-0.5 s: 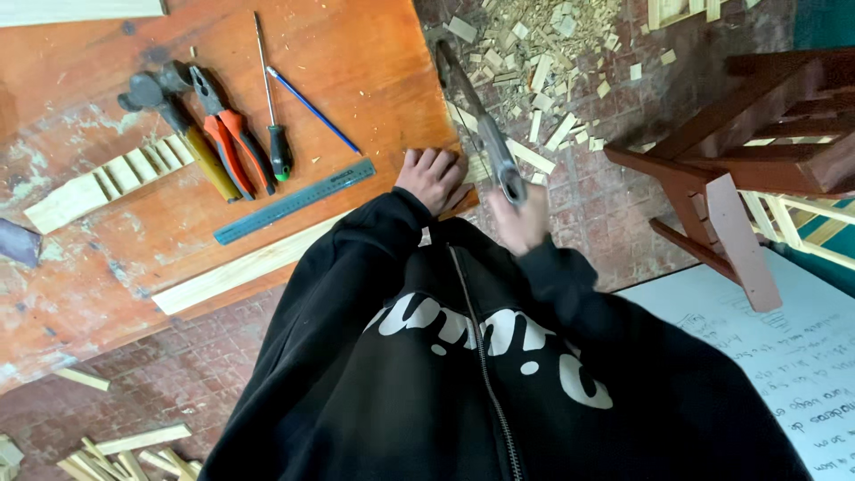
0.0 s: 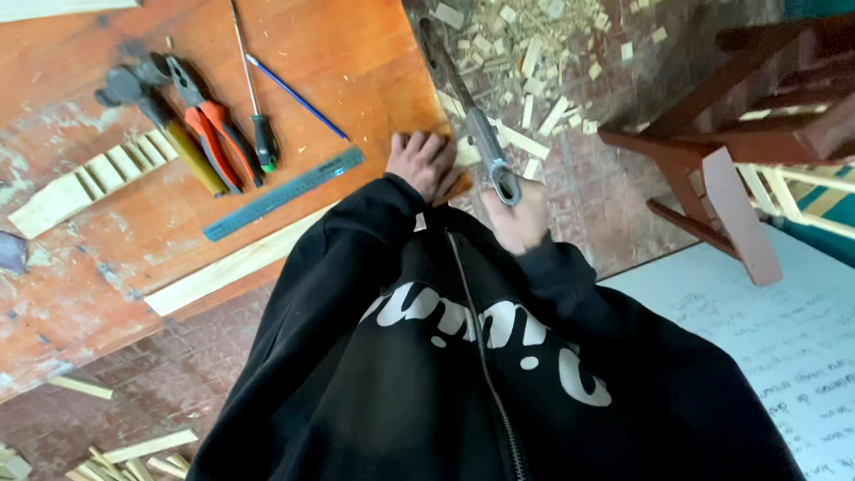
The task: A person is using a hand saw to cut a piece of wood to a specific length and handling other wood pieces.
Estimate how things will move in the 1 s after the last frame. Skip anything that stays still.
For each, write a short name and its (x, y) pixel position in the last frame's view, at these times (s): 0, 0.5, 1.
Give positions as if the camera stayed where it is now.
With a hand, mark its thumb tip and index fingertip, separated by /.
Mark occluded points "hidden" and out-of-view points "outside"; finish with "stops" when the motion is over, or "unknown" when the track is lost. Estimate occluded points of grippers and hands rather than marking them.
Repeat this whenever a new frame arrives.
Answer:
gray metal hacksaw: (473, 115) (492, 149) (496, 143)
right hand: (490, 199)/(498, 214) (508, 231)/(520, 254) (512, 227)/(520, 253)

